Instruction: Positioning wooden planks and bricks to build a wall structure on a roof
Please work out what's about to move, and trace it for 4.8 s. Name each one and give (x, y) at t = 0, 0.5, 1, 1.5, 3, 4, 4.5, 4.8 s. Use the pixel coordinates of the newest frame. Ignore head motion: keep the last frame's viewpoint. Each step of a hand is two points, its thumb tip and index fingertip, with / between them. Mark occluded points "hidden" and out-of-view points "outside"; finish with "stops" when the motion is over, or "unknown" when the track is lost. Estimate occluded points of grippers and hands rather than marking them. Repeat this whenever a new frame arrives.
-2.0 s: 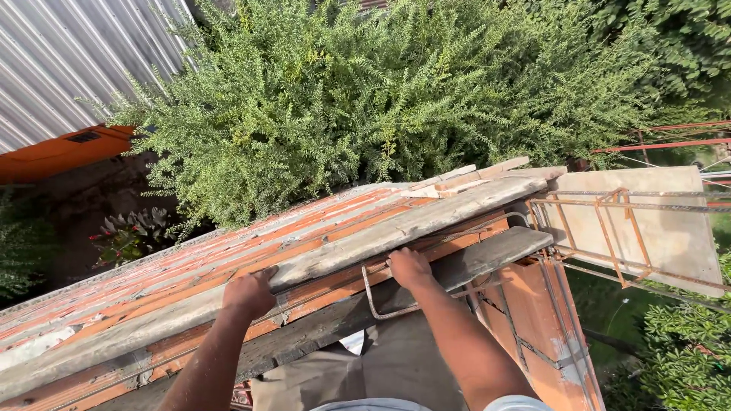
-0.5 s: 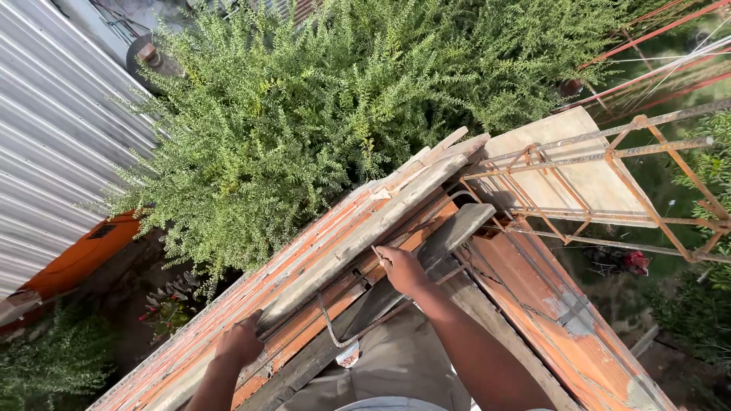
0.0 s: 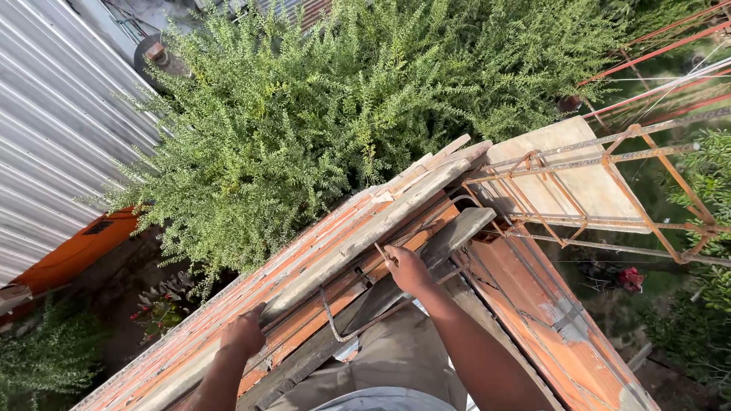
U-shaped rebar clamp: (368, 325) (368, 325) (368, 325) (368, 325) (482, 213) (499, 206) (492, 197) (522, 226)
right hand: (390, 262)/(388, 246) (413, 306)/(417, 289) (389, 269)/(389, 256) (384, 274)/(386, 258) (489, 289)/(478, 251) (517, 256)/(509, 238) (507, 251)/(505, 223) (527, 287)/(531, 260)

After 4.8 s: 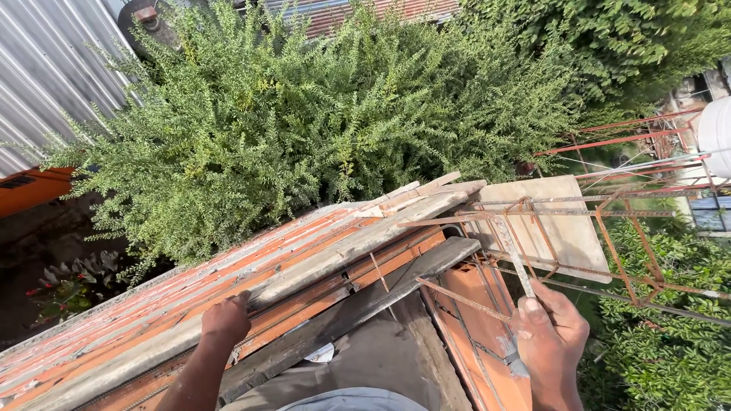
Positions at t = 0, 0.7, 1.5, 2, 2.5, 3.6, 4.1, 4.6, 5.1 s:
U-shaped rebar clamp: (514, 258) (522, 298) (382, 370) hidden hidden hidden hidden hidden hidden
right hand: (528, 306)/(533, 284) (508, 334)/(500, 317) outside unknown

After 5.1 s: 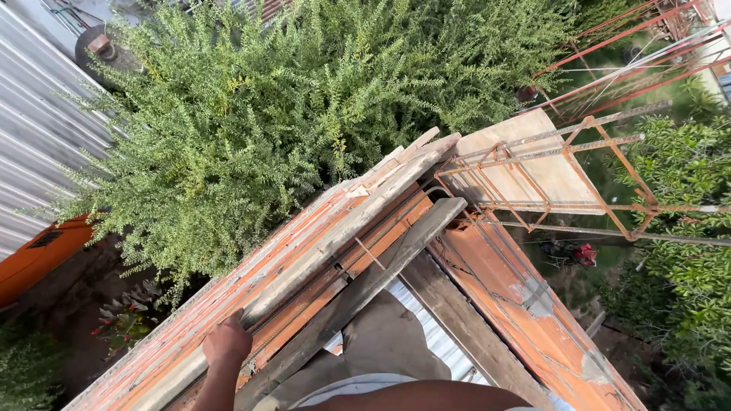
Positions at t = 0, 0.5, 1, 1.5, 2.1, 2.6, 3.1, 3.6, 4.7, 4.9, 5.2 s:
U-shaped rebar clamp: hidden (392, 264) (403, 206) (433, 173) (457, 216) (476, 243) (461, 245) (471, 258) (471, 277) (444, 299) (426, 297)
left hand: (236, 336)/(239, 310) (236, 342)/(242, 318) (234, 338)/(239, 313) (232, 339)/(241, 314) (230, 341)/(238, 316) (232, 338)/(238, 317) (233, 333)/(238, 335) (229, 335)/(240, 326) stops
right hand: outside (367, 294)/(365, 321) (415, 232)/(413, 253) (416, 229)/(417, 256) (429, 250)/(428, 275) (430, 268)/(440, 288) (424, 267)/(430, 292) (429, 274)/(438, 298) (468, 319)/(481, 282) (468, 313)/(460, 279) (442, 318)/(441, 312)

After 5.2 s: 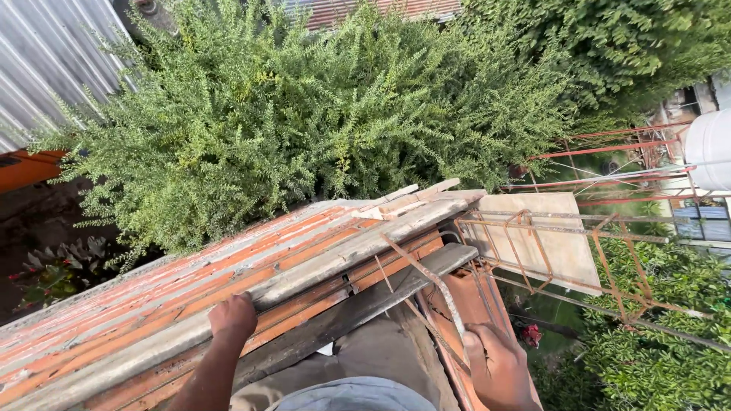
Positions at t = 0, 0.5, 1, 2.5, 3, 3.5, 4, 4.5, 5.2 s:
U-shaped rebar clamp: (456, 315) (476, 291) (431, 268) (422, 268) (384, 280) (411, 271) (417, 268) (409, 266) (416, 263)
long pale wooden plank: (271, 291) (271, 288) (269, 288) (269, 290) (269, 291) (269, 290) (278, 286) (294, 281) (294, 281)
left hand: (240, 310)/(245, 305) (239, 307)/(247, 303) (243, 307)/(249, 301) (243, 308)/(247, 305) (242, 314)/(249, 306) (242, 313)/(250, 301) (256, 309)/(257, 302) (390, 255)/(380, 241) (389, 254)/(383, 240)
right hand: (470, 336)/(464, 332) (487, 303)/(488, 338) (442, 282)/(441, 308) (413, 280)/(422, 282) (378, 293)/(393, 313) (406, 280)/(417, 303) (414, 275)/(424, 297) (413, 279)/(424, 296) (421, 278)/(429, 292)

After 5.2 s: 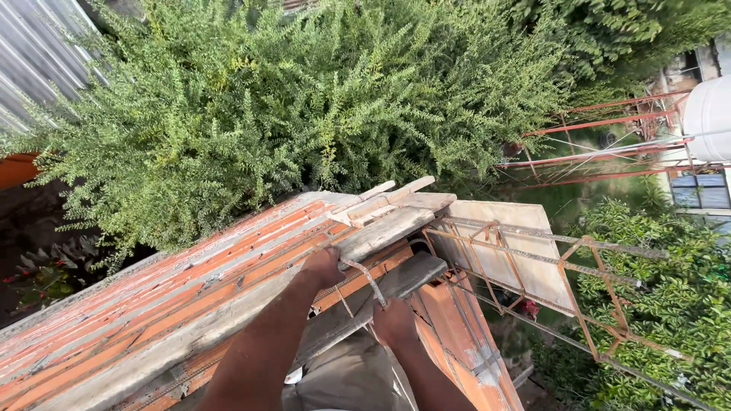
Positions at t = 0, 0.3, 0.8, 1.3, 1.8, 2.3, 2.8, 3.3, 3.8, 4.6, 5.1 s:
U-shaped rebar clamp: (373, 285) (358, 291) (355, 288) (357, 306) (359, 305) (363, 308) (358, 309) (358, 308) (361, 314) (366, 311) (360, 296)
left hand: (344, 276)/(339, 259) (345, 275)/(334, 249) (341, 270)/(335, 243) (360, 270)/(346, 271) (361, 268)/(334, 265) (367, 270)/(345, 272) (362, 275)/(338, 263) (363, 270)/(344, 269) (370, 276)/(346, 269) (365, 270)/(345, 268) (347, 260)/(328, 254)
right hand: (378, 304)/(386, 320) (360, 309)/(365, 327) (361, 311)/(370, 309) (375, 315)/(368, 316) (380, 305)/(372, 315) (387, 301)/(375, 310) (382, 301)/(378, 328) (380, 296)/(368, 318) (383, 300)/(369, 322) (400, 300)/(382, 315) (384, 303)/(380, 314)

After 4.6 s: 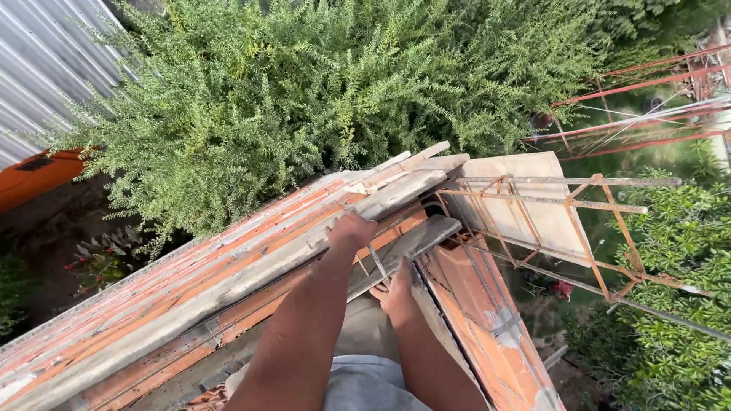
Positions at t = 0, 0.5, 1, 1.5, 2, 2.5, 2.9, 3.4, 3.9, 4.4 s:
U-shaped rebar clamp: (377, 263) (371, 250) (360, 260) (354, 249) (356, 256) (362, 266) stops
left hand: (371, 219)/(354, 221) (354, 212)/(338, 212) (357, 239)/(349, 218) (356, 232)/(342, 213) (368, 223)/(342, 221) (369, 227)/(350, 221) (371, 224)/(353, 212) stops
right hand: (410, 252)/(394, 270) (395, 258)/(394, 270) (383, 258)/(398, 271) (383, 266)/(373, 271) (381, 249)/(383, 270) (377, 258)/(375, 268) (377, 259)/(376, 282) (379, 261)/(386, 278) (382, 249)/(388, 279) (383, 253)/(391, 275)

